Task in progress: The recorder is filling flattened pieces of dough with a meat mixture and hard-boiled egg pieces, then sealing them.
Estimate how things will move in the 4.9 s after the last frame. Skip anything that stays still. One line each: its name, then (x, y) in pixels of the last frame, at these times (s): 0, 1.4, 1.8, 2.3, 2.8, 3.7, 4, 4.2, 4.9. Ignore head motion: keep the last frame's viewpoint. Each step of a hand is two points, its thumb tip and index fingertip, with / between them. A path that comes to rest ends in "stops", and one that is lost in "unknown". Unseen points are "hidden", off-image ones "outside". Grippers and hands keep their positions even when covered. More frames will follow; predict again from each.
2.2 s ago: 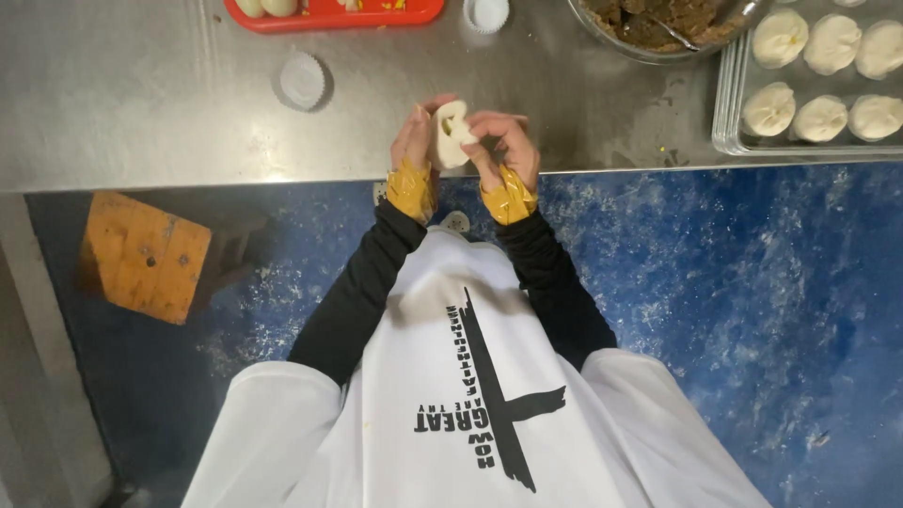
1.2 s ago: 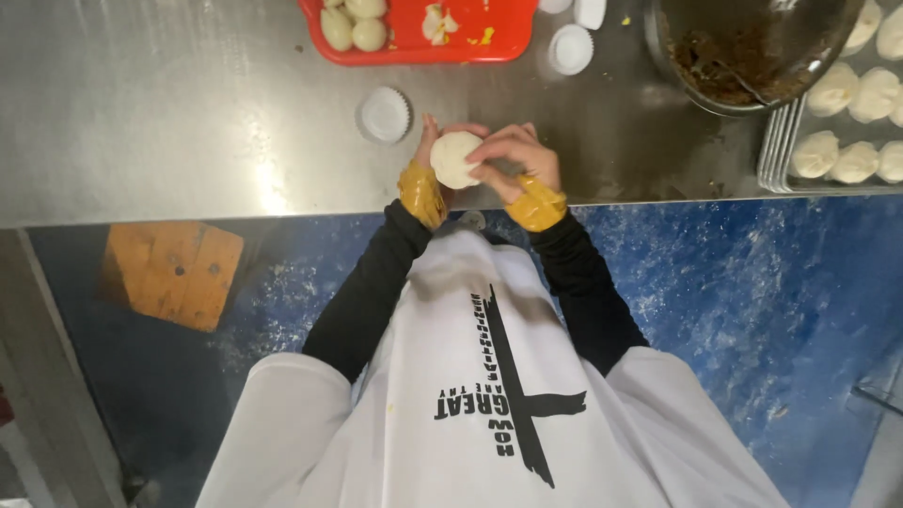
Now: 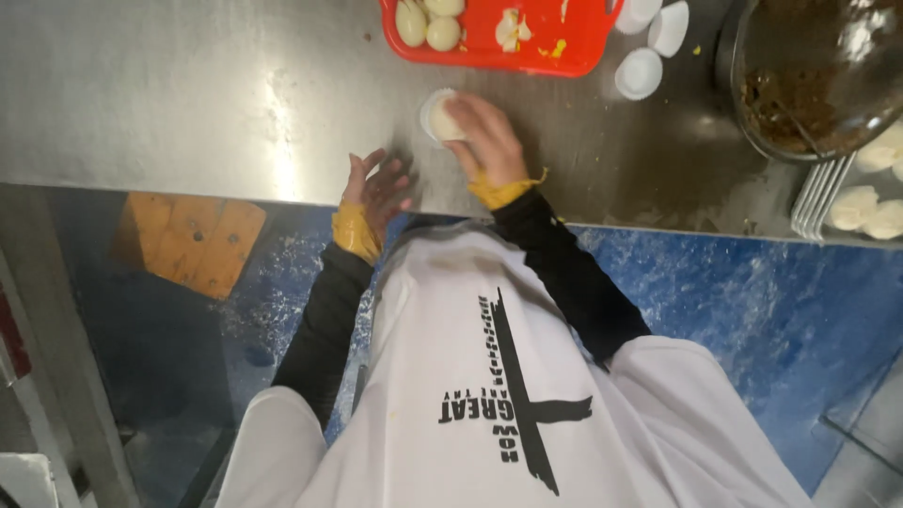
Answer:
sealed dough bun: (447, 117) (673, 194) (659, 181) stops
stack of white paper liners: (439, 116) (520, 174) (552, 151) (568, 147) (507, 119) stops
piece of dough: hidden hidden hidden hidden outside (443, 119) (462, 151) stops
piece of dough: hidden hidden hidden outside outside (343, 129) (339, 144) stops
piece of dough: hidden hidden hidden hidden hidden hidden hidden outside (224, 53)
left hand: (349, 156)/(382, 149) (518, 163)/(508, 153) (546, 162)/(524, 119) outside outside (329, 120)/(303, 93) (161, 31)/(140, 25) outside (223, 61)/(211, 42)
right hand: (455, 138)/(459, 98) (682, 215)/(714, 195) (630, 205)/(637, 181) (559, 177)/(559, 153) outside (453, 132)/(451, 88) (384, 78)/(383, 51) outside outside

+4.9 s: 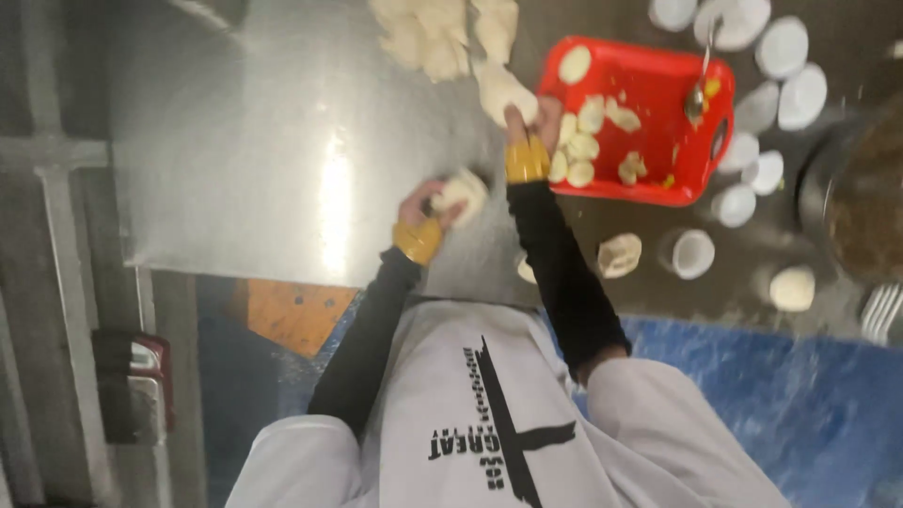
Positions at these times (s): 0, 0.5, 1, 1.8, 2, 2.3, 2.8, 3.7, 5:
piece of dough: (459, 198) (498, 255) stops
elongated piece of dough: (504, 93) (573, 240) (610, 273) stops
piece of dough: hidden (388, 49) (406, 107) (523, 231) (603, 260) stops
large dough wrapper: hidden (427, 64) (443, 88) (625, 327) (682, 344) (724, 347) (764, 367) (756, 357) (856, 384)
left hand: (457, 203)/(443, 187) (402, 97)/(365, 82) (397, 99)/(380, 100) (510, 230)/(501, 212) (576, 260)/(557, 219) (700, 335)/(694, 317) (715, 344)/(714, 324) (702, 325)/(713, 320) (791, 365)/(794, 305)
right hand: (510, 106)/(529, 95) (596, 253)/(593, 227) (447, 99)/(472, 95) (614, 328)/(614, 300) (667, 343)/(672, 317) (692, 334)/(709, 320) (719, 414)/(729, 344) (697, 415)/(713, 339) (814, 364)/(835, 333)

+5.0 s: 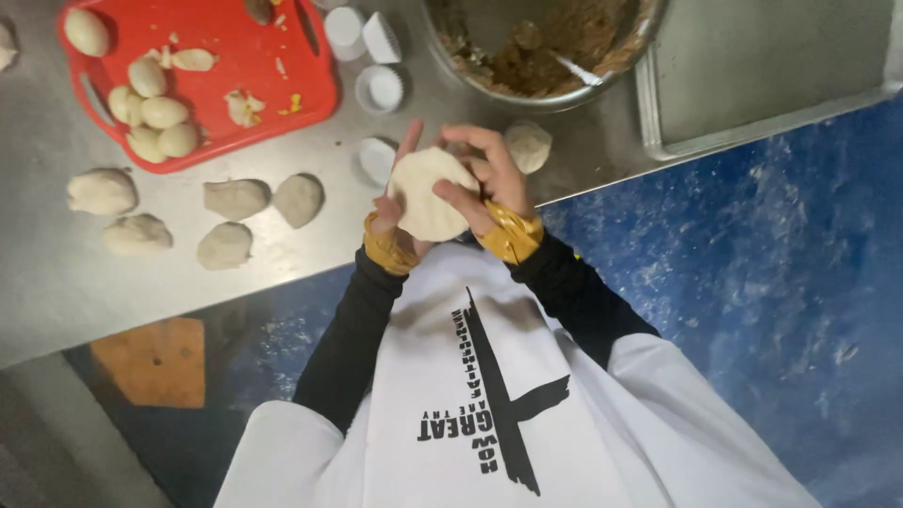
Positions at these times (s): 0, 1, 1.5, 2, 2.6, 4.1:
large dough wrapper: (432, 195) (482, 161) (485, 131) (490, 124) (486, 123) (494, 127)
left hand: (374, 204)/(422, 124) (480, 168)/(474, 146) (486, 141)/(480, 115) (490, 132)/(485, 107) (489, 129)/(480, 104) (497, 133)/(492, 108)
right hand: (437, 189)/(451, 136) (547, 72)/(564, 49) outside outside outside (604, 49)/(590, 45)

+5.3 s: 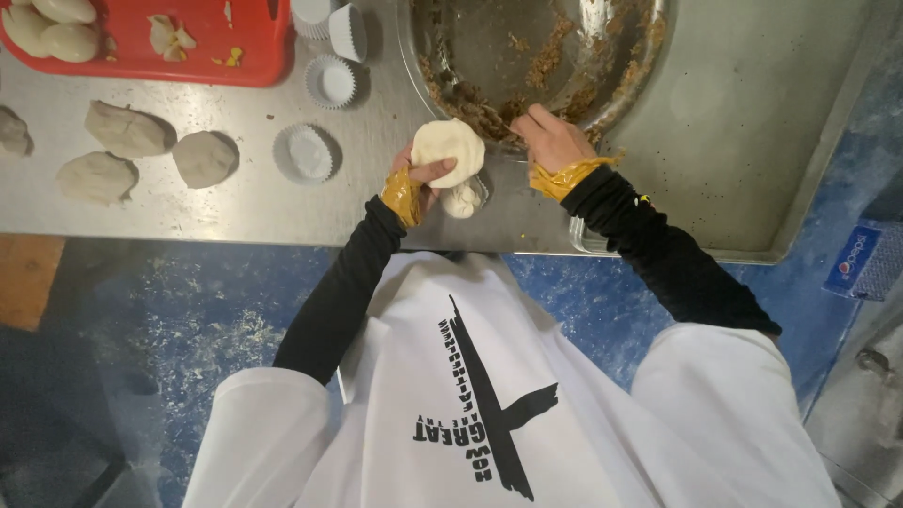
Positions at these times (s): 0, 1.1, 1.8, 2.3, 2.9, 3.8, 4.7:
large dough wrapper: (447, 152) (470, 106) (490, 79) (443, 106) (441, 105) (469, 81) (467, 99)
metal filling spoon: (505, 124) (534, 60) (520, 87) (520, 88) (519, 90) (500, 108) (505, 105)
left hand: (449, 162)/(447, 136) (441, 71)/(470, 78) (466, 63)/(485, 57) (434, 105)/(439, 79) (426, 100)/(440, 81) (494, 101)/(454, 48) (479, 108)/(465, 58)
right hand: (525, 155)/(517, 132) (559, 87)/(555, 73) (555, 110)/(546, 93) (578, 76)/(574, 70) (552, 98)/(544, 92) (524, 129)/(517, 108) (557, 145)/(538, 128)

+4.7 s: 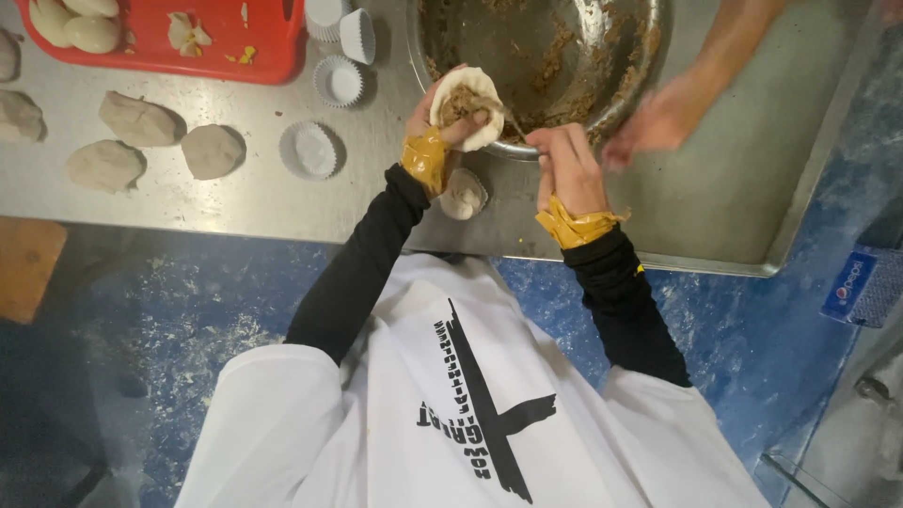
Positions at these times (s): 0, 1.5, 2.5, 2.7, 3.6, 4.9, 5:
large dough wrapper: (467, 109) (261, 192) (116, 209) (102, 204) (108, 192) stops
metal filling spoon: (504, 116) (534, 72) stops
hard-boiled egg piece: hidden hidden outside outside outside (83, 1) (101, 2)
left hand: (478, 118)/(467, 70) (255, 198)/(261, 154) (97, 207)/(107, 175) (82, 203)/(93, 169) (91, 187)/(104, 155) stops
right hand: (552, 156)/(534, 139) (299, 185)/(302, 166) unknown

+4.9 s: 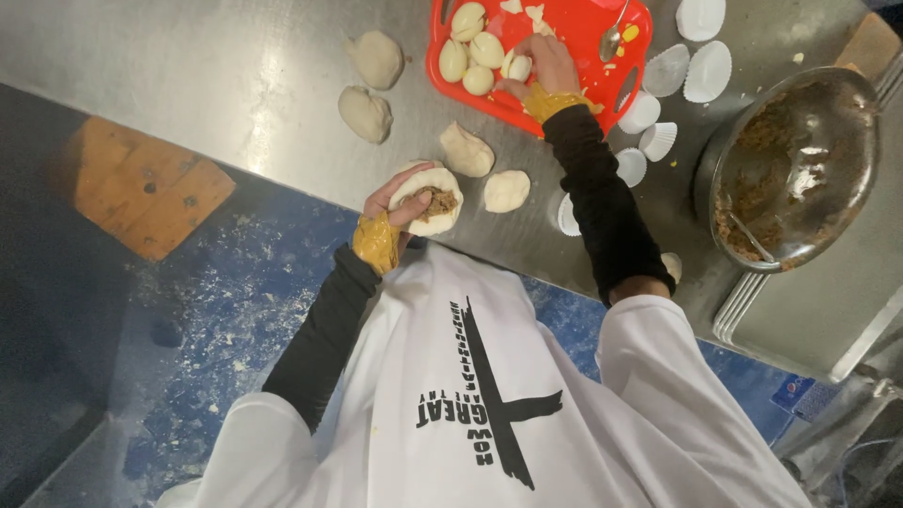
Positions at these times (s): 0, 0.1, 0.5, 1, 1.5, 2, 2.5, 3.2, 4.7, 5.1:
large dough wrapper: (427, 200) (427, 200) (426, 201) (428, 204) (427, 204) (442, 173) (474, 158) (482, 150) (482, 177) (475, 181)
hard-boiled egg piece: (519, 66) (521, 68) (518, 77) (521, 80) (523, 72) (541, 67) (492, 150) hidden (479, 169) (475, 172)
left hand: (427, 196)/(433, 168) (426, 197)/(432, 167) (427, 195)/(433, 168) (428, 198)/(434, 171) (428, 201)/(433, 172) (428, 158)/(442, 142) (460, 134)/(481, 123) (476, 138)/(488, 112) (490, 177)/(496, 143) (476, 186)/(495, 148)
right hand: (502, 85)/(521, 53) (505, 84)/(523, 57) (512, 88)/(519, 66) (513, 95)/(516, 69) (516, 80)/(518, 62) (544, 69)/(543, 50) (490, 167)/(488, 140) (484, 169)/(487, 156) (506, 190)/(519, 172) (496, 185)/(505, 161)

